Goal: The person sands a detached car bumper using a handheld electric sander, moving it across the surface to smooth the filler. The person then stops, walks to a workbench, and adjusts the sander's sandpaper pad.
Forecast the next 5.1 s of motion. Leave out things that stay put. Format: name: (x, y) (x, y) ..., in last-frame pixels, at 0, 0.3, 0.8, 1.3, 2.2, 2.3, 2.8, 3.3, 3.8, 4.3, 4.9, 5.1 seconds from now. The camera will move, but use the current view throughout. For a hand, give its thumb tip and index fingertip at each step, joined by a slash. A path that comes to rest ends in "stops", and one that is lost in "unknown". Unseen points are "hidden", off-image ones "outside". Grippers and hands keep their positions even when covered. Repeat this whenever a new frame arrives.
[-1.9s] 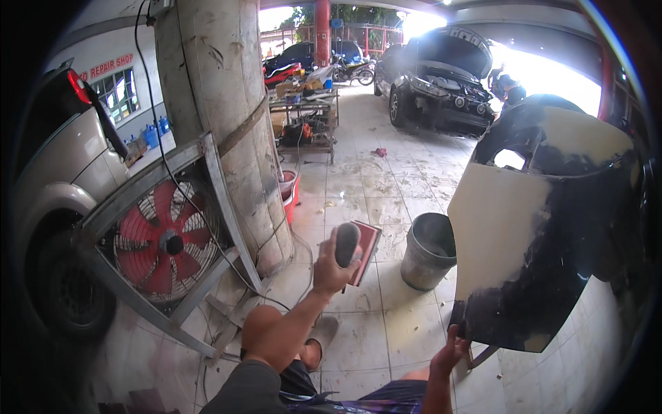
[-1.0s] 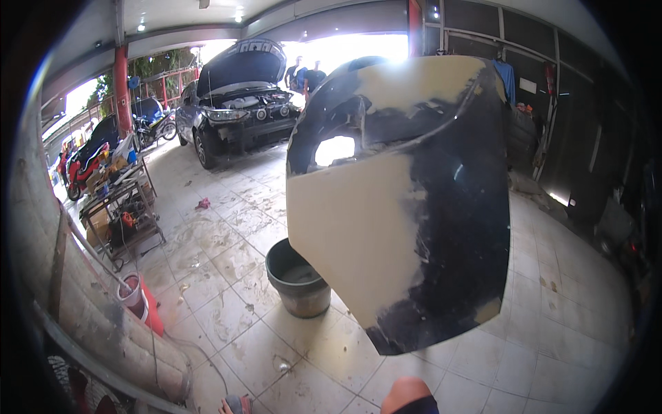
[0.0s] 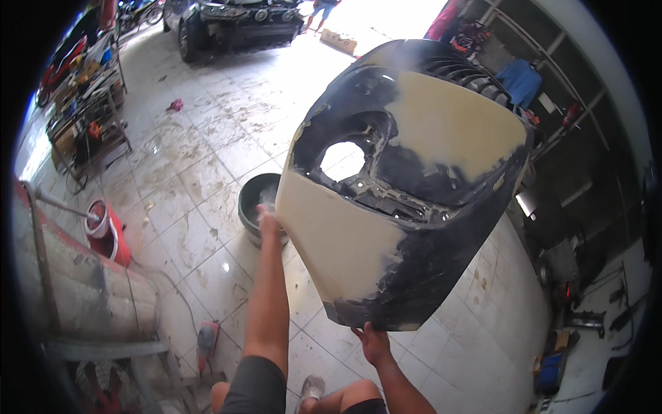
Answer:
red electric sander: (208, 342) (208, 342) (208, 342) (208, 342) (208, 342) (208, 342) (210, 340) (193, 328) (119, 189) (123, 131) (158, 71) (160, 51)
sandpaper sheet: hidden hidden hidden hidden hidden hidden hidden hidden (107, 197) (101, 152) hidden hidden
left hand: (276, 199)/(259, 199) (443, 307)/(435, 276) outside unknown
right hand: (367, 322)/(369, 309) (358, 324)/(357, 316) (350, 407)/(351, 395) (223, 336)/(228, 325) (251, 410)/(258, 405) (235, 408)/(244, 405) (201, 360)/(215, 360) (210, 339)/(206, 343) (160, 235)/(142, 249) (137, 155)/(138, 158) (161, 84)/(165, 88) (162, 62)/(165, 66)

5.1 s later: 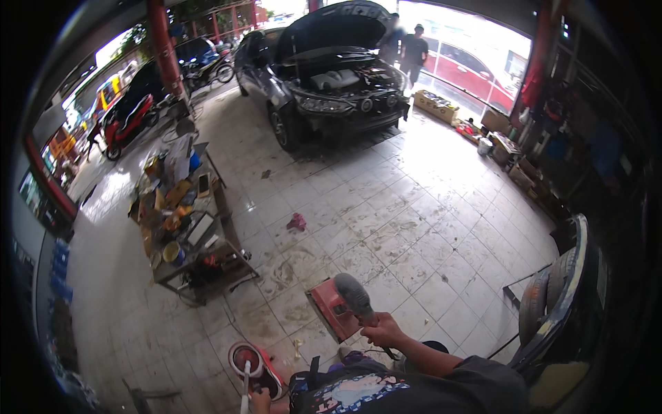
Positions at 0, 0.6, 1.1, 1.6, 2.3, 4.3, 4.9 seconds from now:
red electric sander: (343, 304) (318, 256) (326, 230) (296, 192) (244, 191) (194, 197) (194, 197)
flat black box with white face: (200, 230) (200, 230) (200, 230) (200, 230) (200, 230) (193, 225) (181, 208)
left hand: (266, 385)/(270, 389) (232, 311)/(235, 315) (238, 265)/(238, 269) (223, 291)/(228, 299) (218, 261)/(222, 268) (219, 261)/(226, 264) (208, 253)/(216, 254)
right hand: (361, 332)/(359, 326) (322, 280)/(327, 280) (328, 249)/(331, 252) (303, 202)/(306, 204) (253, 197)/(256, 196) (216, 237)/(201, 232) (201, 221)/(194, 211)

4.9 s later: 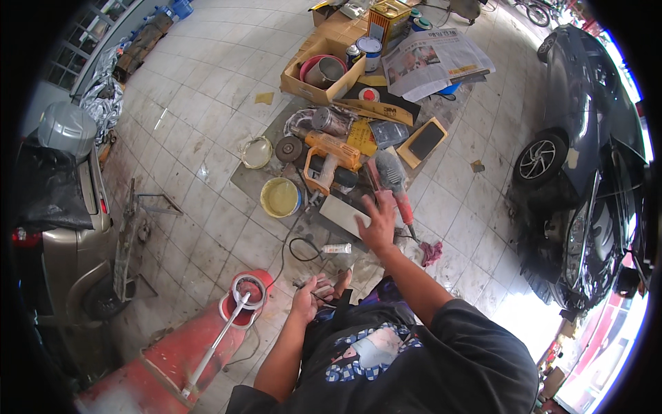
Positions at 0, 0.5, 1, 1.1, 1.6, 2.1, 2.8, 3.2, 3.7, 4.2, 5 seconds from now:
red electric sander: (389, 178) (402, 185) (408, 258) (401, 262) (403, 360) (414, 361) (416, 378) (419, 379) (420, 370) (413, 369) (412, 366)
sandpaper sheet: hidden hidden hidden hidden (406, 314) (427, 315) (428, 337) (435, 336) (437, 326) (424, 325) (421, 326)
left hand: (313, 276)/(322, 276) (326, 259)/(338, 258) (362, 241)/(376, 220) (354, 245)/(373, 218) (363, 356)/(427, 294) (395, 357)/(448, 295) (386, 371)/(449, 317) (396, 372)/(456, 317) (407, 343)/(448, 300) (385, 349)/(440, 303) (392, 343)/(433, 310)
right hand: (356, 219)/(367, 195) (403, 203)/(413, 198) (411, 305)/(419, 287) (401, 320)/(408, 300) (454, 322)/(441, 315) (463, 335)/(472, 326) (421, 366)/(445, 365) (426, 365)/(451, 367) (423, 358)/(449, 356) (414, 356)/(438, 358) (414, 357)/(444, 362)

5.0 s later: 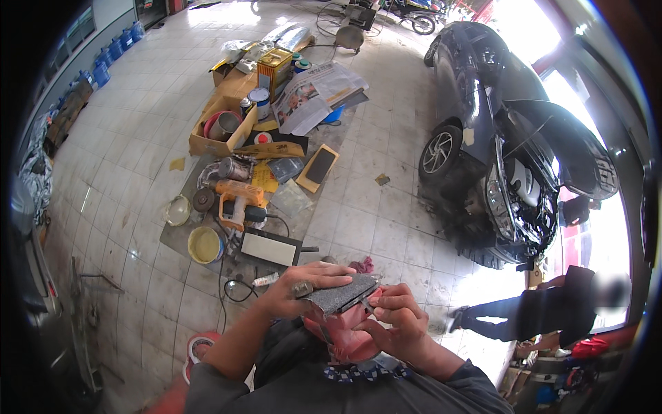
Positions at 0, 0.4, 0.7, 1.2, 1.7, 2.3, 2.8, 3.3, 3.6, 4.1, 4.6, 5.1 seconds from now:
red electric sander: (345, 324) (345, 325) (334, 316) (335, 320) (341, 322) (336, 314) (330, 309) (365, 292) (356, 301) (344, 304) (340, 313) (344, 317)
sandpaper sheet: (342, 293) (342, 296) (329, 297) (328, 297) (341, 292) (338, 289) (330, 284) (364, 264) (352, 277) (354, 280) (353, 292) (353, 288)
left hand: (326, 319)/(349, 278) (324, 308)/(352, 278) (318, 310)/(341, 276) (315, 294)/(323, 279) (319, 299)/(323, 282) (311, 297)/(319, 284) (300, 288)/(310, 272) (355, 258)/(350, 249) (345, 273)/(345, 267) (353, 275)/(358, 272) (353, 289)/(357, 284) (349, 281)/(348, 273)
right hand: (352, 325)/(376, 313) (353, 327)/(374, 312) (348, 330)/(357, 307) (347, 331)/(359, 323) (351, 325)/(367, 314) (344, 334)/(355, 331) (346, 333)/(354, 329) (373, 294)/(393, 281) (363, 309)/(382, 291) (358, 299)/(368, 293) (353, 314)/(363, 311) (355, 324)/(369, 321)

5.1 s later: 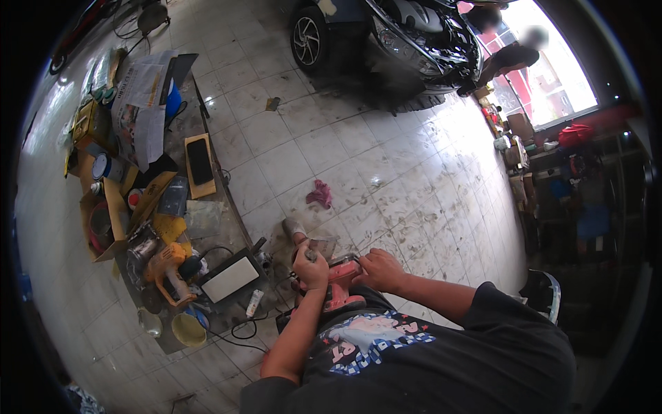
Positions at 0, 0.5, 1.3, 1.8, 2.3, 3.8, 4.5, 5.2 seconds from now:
red electric sander: (339, 282) (323, 282) (317, 280) (336, 261) (358, 246) (379, 275) (386, 278) (398, 277)
sandpaper sheet: (324, 248) (310, 229) (277, 247) (314, 229) (343, 219) (350, 249) (366, 252) (385, 244)
left hand: (315, 246)/(308, 238) (296, 258)/(293, 260) (295, 289)/(290, 282) (322, 271)/(306, 266) (278, 251)/(279, 254) (339, 261)/(334, 236) (348, 268)/(342, 246) (373, 257)/(361, 244)
right hand: (355, 280)/(364, 266) (352, 285)/(364, 271) (337, 259)/(351, 251) (326, 297)/(317, 275) (366, 270)/(366, 254) (394, 266)/(383, 257) (402, 268)/(395, 247) (402, 265)/(411, 252)

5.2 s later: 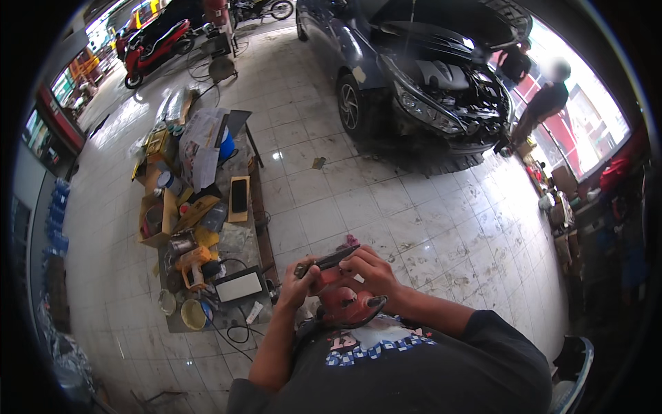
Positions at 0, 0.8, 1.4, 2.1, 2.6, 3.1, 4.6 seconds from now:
red electric sander: (339, 292) (339, 303) (362, 306) (368, 302) (364, 297) (358, 302) (277, 279)
sandpaper sheet: (330, 260) (337, 272) (328, 247) (368, 268) (308, 257) (243, 268) (226, 281)
left hand: (315, 266)/(322, 263) (329, 252)/(333, 253) (319, 229)/(327, 222) (342, 291)/(338, 267) (257, 262)/(257, 256) (228, 282)/(232, 280) (266, 284)/(284, 283)
right hand: (343, 281)/(344, 266) (343, 301)/(348, 290) (361, 314)/(362, 304) (365, 304)/(369, 296) (361, 299)/(360, 288) (364, 301)/(361, 290) (273, 290)/(269, 262)

